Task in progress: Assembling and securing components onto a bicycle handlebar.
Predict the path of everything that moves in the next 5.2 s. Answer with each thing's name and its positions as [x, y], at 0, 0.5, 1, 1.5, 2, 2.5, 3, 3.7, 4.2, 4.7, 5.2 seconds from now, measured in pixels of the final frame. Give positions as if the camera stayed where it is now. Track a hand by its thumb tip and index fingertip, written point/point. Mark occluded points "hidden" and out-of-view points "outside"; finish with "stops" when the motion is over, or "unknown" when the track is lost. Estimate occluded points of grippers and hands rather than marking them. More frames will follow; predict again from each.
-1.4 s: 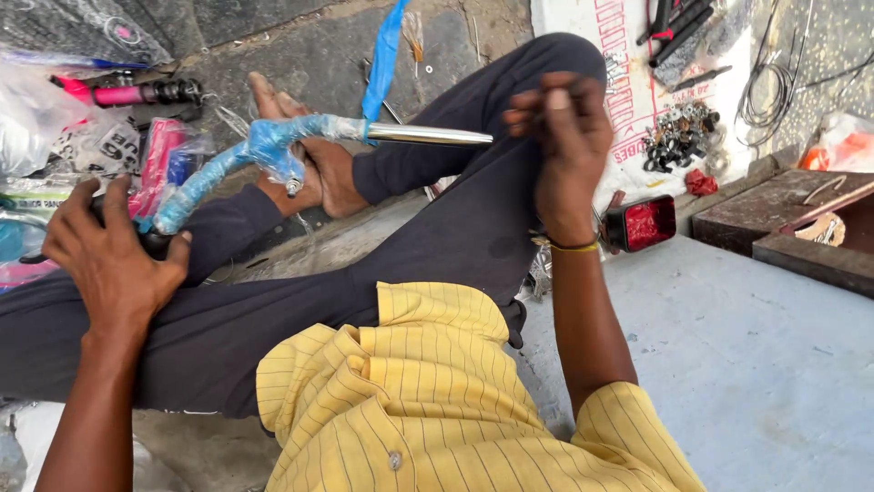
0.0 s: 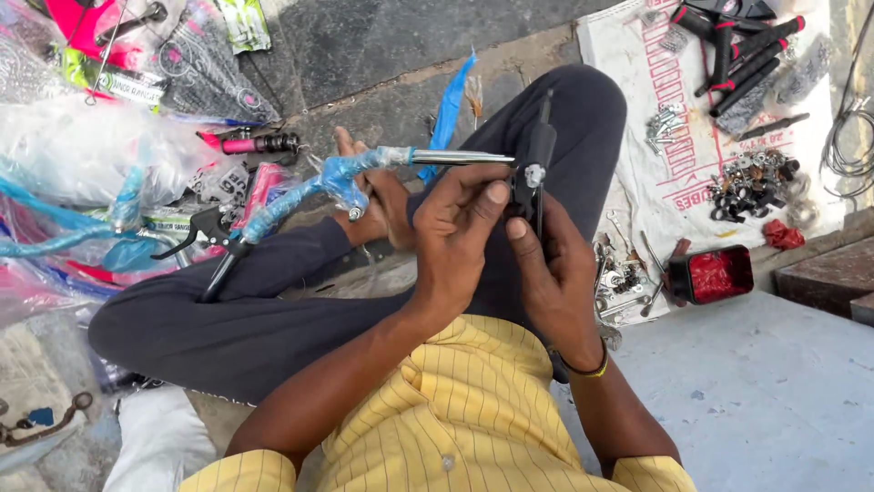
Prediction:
handlebar wrapped in blue plastic: [339, 169] [339, 169] [339, 169] [339, 169] [339, 169] [339, 169] [339, 169] [307, 172] [310, 179] stops
black brake lever: [533, 167] [418, 187] [410, 205] [432, 223] [404, 199] [329, 174] [532, 170] [516, 103] [495, 98] [471, 104] [468, 104]
small silver bolt: hidden [415, 226] [418, 237] [420, 247] [422, 256] hidden hidden hidden hidden hidden hidden
left hand: [501, 192]/[505, 177] [383, 210]/[388, 187] [376, 227]/[370, 215] [399, 247]/[388, 230] [372, 228]/[366, 219] [303, 195]/[315, 182] [448, 183]/[440, 168] [441, 158]/[413, 142] [450, 167]/[425, 151] [449, 176]/[418, 158] [430, 176]/[414, 145]
right hand: [518, 215]/[523, 202] [414, 242]/[420, 253] [407, 239]/[405, 264] [410, 265]/[411, 261] [424, 270]/[440, 270] [666, 164]/[681, 162] [514, 183]/[504, 164] [506, 97]/[500, 124] [498, 89]/[484, 124] [469, 104]/[464, 132] [478, 123]/[509, 146]

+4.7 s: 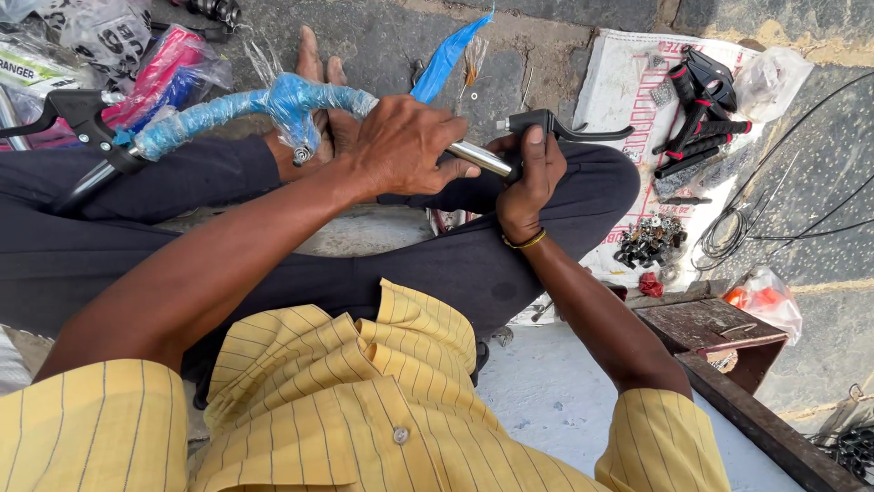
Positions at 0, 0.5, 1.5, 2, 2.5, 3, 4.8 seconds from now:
handlebar wrapped in blue plastic: [289, 96] [291, 112] [297, 104] [295, 101] [295, 104] [326, 95] hidden
black brake lever: [539, 126] [524, 116] [563, 124] [516, 102] [452, 93] [495, 54] hidden
black handlebar grip with red rings: [724, 128] [724, 128] [724, 128] [724, 128] [724, 128] [724, 128] [683, 180]
left hand: [474, 180]/[446, 142] [448, 167]/[448, 126] [254, 112]/[236, 95] [254, 114]/[234, 98] [254, 119]/[236, 99] [261, 101]/[247, 76] outside
right hand: [542, 128]/[512, 145] [529, 144]/[534, 174] [524, 169]/[527, 106] [487, 157]/[477, 111] [445, 150]/[437, 91] [450, 100]/[443, 34] [694, 163]/[695, 182]

